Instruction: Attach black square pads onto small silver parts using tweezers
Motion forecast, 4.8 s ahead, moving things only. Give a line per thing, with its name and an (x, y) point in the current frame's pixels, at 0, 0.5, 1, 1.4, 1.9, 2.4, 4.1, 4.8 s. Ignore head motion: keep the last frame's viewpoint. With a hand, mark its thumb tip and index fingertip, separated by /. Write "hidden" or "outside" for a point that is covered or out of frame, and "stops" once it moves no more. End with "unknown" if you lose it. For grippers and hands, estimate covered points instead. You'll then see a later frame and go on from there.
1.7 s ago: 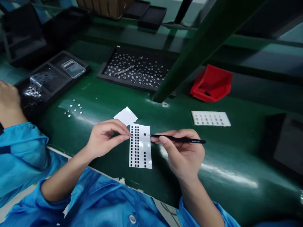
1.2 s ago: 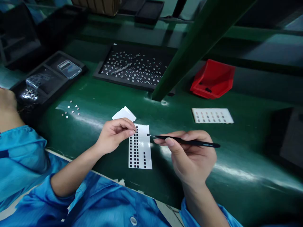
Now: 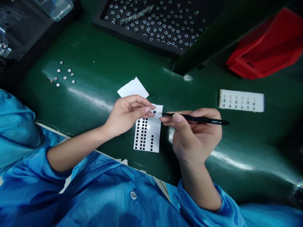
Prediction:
black tweezers: (194, 119) (187, 117) (189, 117) (185, 115) (185, 116) (185, 117) (187, 103) (194, 101)
right hand: (174, 114)/(193, 115) (170, 112)/(186, 113) (171, 112)/(188, 113) (168, 111)/(183, 112) (168, 111)/(183, 112) (167, 111)/(182, 113) (178, 97)/(178, 102) (182, 98)/(185, 101)

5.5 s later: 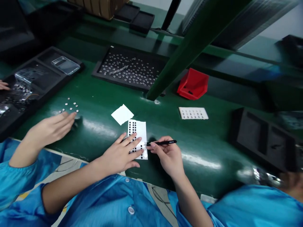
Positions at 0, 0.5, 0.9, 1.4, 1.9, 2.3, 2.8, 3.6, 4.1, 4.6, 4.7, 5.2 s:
black tweezers: (161, 143) (159, 144) (164, 129) (156, 125) (163, 129) (160, 123) (153, 124) (153, 125) (152, 125) (164, 115) stops
black square pad: hidden hidden (140, 134) (134, 128) (137, 134) (137, 125) (133, 126) (132, 128) (134, 128) hidden hidden hidden
small silver part: hidden hidden hidden hidden (125, 134) (132, 127) (132, 126) (132, 128) (134, 128) hidden hidden hidden
left hand: (139, 166)/(143, 151) (139, 163)/(144, 151) (82, 122)/(84, 121) (75, 120)/(76, 122) (125, 134)/(119, 134) (134, 125)/(132, 124) (132, 123)/(133, 124) (132, 123)/(133, 124) (135, 127)/(133, 124) (133, 85)/(131, 79) (134, 71)/(133, 67) (140, 61)/(142, 61)
right hand: (151, 143)/(158, 142) (151, 144)/(159, 143) (152, 131)/(160, 127) (144, 126)/(153, 125) (151, 131)/(162, 129) (149, 123)/(159, 123) (143, 124)/(152, 122) (142, 126)/(151, 124) (140, 126)/(150, 124) (158, 113)/(165, 114) (156, 112)/(163, 114) (155, 110)/(159, 113)

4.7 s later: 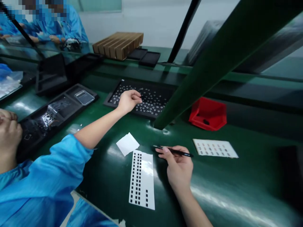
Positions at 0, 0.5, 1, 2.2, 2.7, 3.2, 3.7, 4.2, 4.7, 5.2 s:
black tweezers: (173, 151) (172, 149) (173, 149) (174, 195) (172, 197) (181, 172) (173, 161) (170, 161) (168, 162) (164, 160)
black square pad: hidden hidden hidden hidden (147, 191) (151, 168) (147, 158) (146, 159) (144, 159) (141, 157)
small silver part: hidden hidden hidden hidden hidden (146, 166) (139, 155) (139, 153) (140, 156) (140, 156)
left hand: (141, 102)/(140, 99) (148, 91)/(150, 91) (99, 105)/(98, 104) (138, 207)/(143, 210) (140, 209)/(145, 210) (147, 170)/(147, 166) (141, 156)/(141, 153) (140, 155)/(140, 155) (141, 156)/(140, 154) (141, 154)/(143, 153)
right hand: (164, 146)/(173, 148) (163, 144)/(168, 147) (162, 145)/(169, 147) (159, 193)/(170, 192) (158, 193)/(168, 193) (166, 170)/(180, 167) (161, 158)/(174, 158) (159, 159)/(170, 159) (157, 159)/(168, 159) (152, 158)/(164, 158)

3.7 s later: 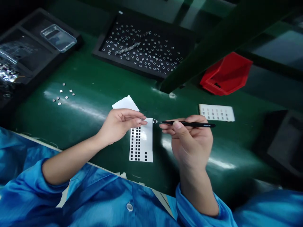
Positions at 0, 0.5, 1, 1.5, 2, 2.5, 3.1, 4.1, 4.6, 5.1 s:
black tweezers: (187, 124) (183, 124) (181, 124) (173, 123) (179, 124) (184, 125) (185, 125) (183, 125) (188, 126) (190, 126)
black square pad: (155, 121) (153, 122) (150, 122) (145, 121) (149, 121) (151, 121) (152, 121) (151, 121) (154, 120) (156, 120)
right hand: (174, 121)/(186, 121) (170, 122)/(183, 121) (167, 122)/(180, 121) (159, 121)/(172, 121) (165, 122)/(178, 121) (168, 122)/(182, 122) (169, 123)/(183, 122) (168, 123)/(182, 122) (172, 123)/(187, 123) (174, 122)/(189, 123)

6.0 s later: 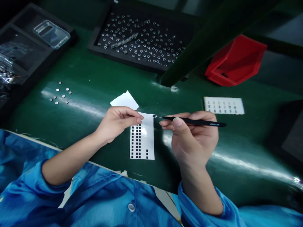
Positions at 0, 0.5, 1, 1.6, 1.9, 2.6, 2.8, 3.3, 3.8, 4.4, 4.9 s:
black tweezers: (192, 121) (193, 122) (184, 121) (175, 120) (173, 120) stops
black square pad: (154, 116) (155, 116) (149, 118) (143, 119) (142, 120) (143, 120) (143, 120) (143, 120) (143, 120) (142, 120) hidden
left hand: (146, 120)/(142, 117) (145, 118)/(142, 114) (147, 119)/(143, 115) (146, 110)/(145, 113) (146, 109)/(146, 114) (146, 109)/(146, 115) (145, 110)/(147, 115) (146, 113)/(147, 115) (145, 118)/(147, 118) (144, 119)/(147, 118) (146, 120)/(144, 119)
right hand: (174, 118)/(191, 118) (174, 118)/(192, 118) (167, 119)/(183, 118) (159, 119)/(173, 118) (158, 119)/(172, 118) (158, 119)/(172, 117) (159, 119)/(172, 117) (158, 119)/(172, 118) stops

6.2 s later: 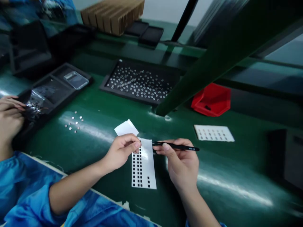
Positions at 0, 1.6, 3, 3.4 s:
black tweezers: (175, 146) (175, 134) (192, 161) (182, 161)
right hand: (163, 143)/(174, 142) (167, 131)/(170, 134) (176, 154)/(189, 154) (169, 156)/(181, 156)

